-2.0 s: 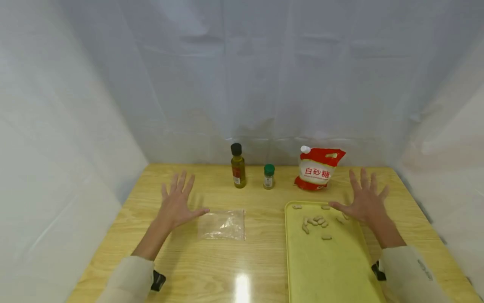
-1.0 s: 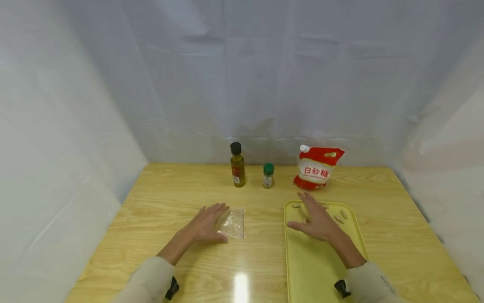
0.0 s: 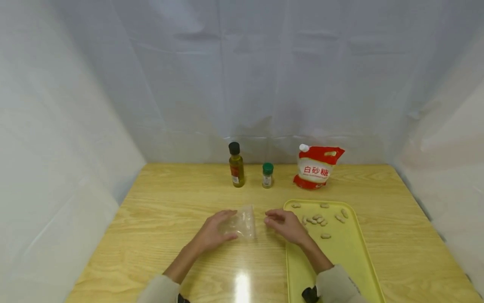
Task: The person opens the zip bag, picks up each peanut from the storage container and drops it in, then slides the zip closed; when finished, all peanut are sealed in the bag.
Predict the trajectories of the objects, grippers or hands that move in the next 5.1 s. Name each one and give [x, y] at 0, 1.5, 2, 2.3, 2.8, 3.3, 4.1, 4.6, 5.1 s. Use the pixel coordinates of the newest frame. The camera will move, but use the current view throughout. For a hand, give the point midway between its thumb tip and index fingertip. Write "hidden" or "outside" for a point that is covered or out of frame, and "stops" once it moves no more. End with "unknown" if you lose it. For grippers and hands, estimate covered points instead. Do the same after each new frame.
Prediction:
clear plastic zip bag: [235, 225] [240, 231] [241, 231] [242, 229] [242, 228] [244, 229] [249, 230] stops
left hand: [232, 221] [251, 221] [250, 222] [247, 220] [250, 219] [252, 227] [254, 232] [255, 221] [251, 220]
right hand: [259, 215] [251, 223] [254, 224] [257, 222] [256, 222] [256, 226] [258, 230] [267, 224] [287, 208]

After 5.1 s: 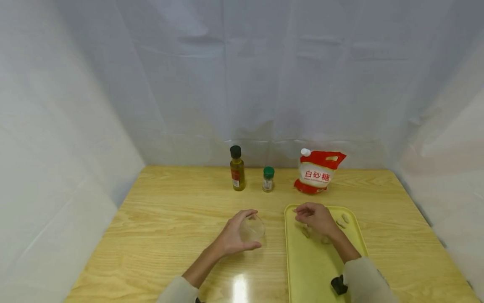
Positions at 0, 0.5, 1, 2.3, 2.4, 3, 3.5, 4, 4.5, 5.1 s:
peanut in shell: [296, 210] [296, 210] [295, 208] [270, 220] [269, 221] hidden hidden hidden hidden hidden
right hand: [288, 212] [291, 207] [290, 208] [266, 218] [264, 219] [264, 221] [288, 213] [310, 208] [317, 208] [317, 209]

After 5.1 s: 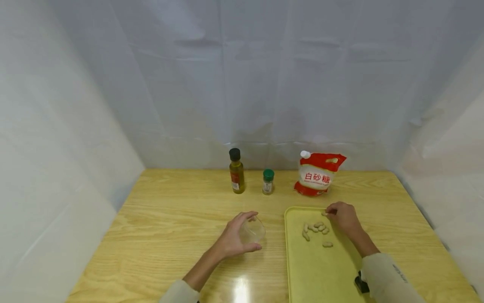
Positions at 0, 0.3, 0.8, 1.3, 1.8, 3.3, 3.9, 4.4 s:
peanut in shell: [325, 214] [325, 213] [309, 213] [283, 220] [261, 228] hidden hidden hidden
peanut in shell: [306, 227] [306, 227] [306, 227] [306, 227] [306, 227] [306, 227] [305, 225] [298, 220]
right hand: [317, 212] [316, 210] [301, 212] [276, 218] [256, 225] [296, 224] [296, 221] [289, 217]

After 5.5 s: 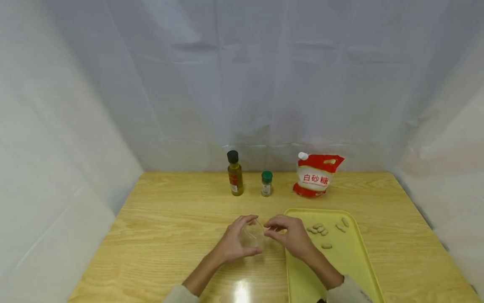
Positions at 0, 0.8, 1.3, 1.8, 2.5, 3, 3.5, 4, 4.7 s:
peanut in shell: [345, 221] [345, 221] [345, 221] [345, 221] [339, 217] [317, 216] [284, 218] [260, 222] hidden
right hand: [258, 228] [305, 215] [328, 212] [334, 215] [328, 213] [306, 212] [275, 217] [253, 219] [264, 223]

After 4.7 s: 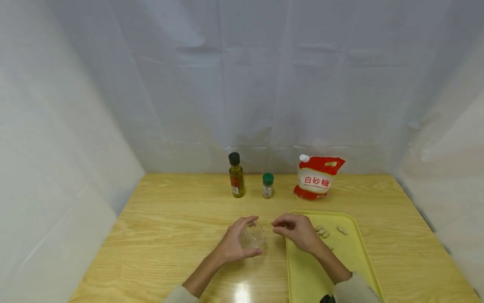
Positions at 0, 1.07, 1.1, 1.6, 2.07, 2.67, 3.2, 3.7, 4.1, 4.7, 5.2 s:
peanut in shell: [342, 230] [342, 230] [342, 230] [342, 230] [340, 228] [318, 222] [285, 224] [261, 227] hidden hidden hidden
right hand: [266, 225] [317, 220] [318, 219] [328, 224] [330, 226] [308, 219] [277, 222] [255, 225] [254, 225] [285, 226] [308, 233]

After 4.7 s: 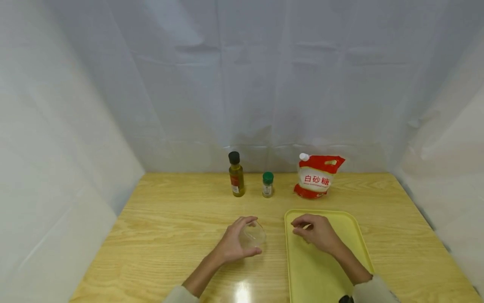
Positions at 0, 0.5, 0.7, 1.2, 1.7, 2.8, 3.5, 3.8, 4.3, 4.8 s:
peanut in shell: [328, 246] [328, 246] [328, 246] [328, 246] [327, 245] [275, 227] hidden hidden hidden hidden
right hand: [285, 225] [308, 232] [313, 237] [317, 244] [316, 242] [268, 226] [257, 228] [268, 226] [287, 226] [295, 232]

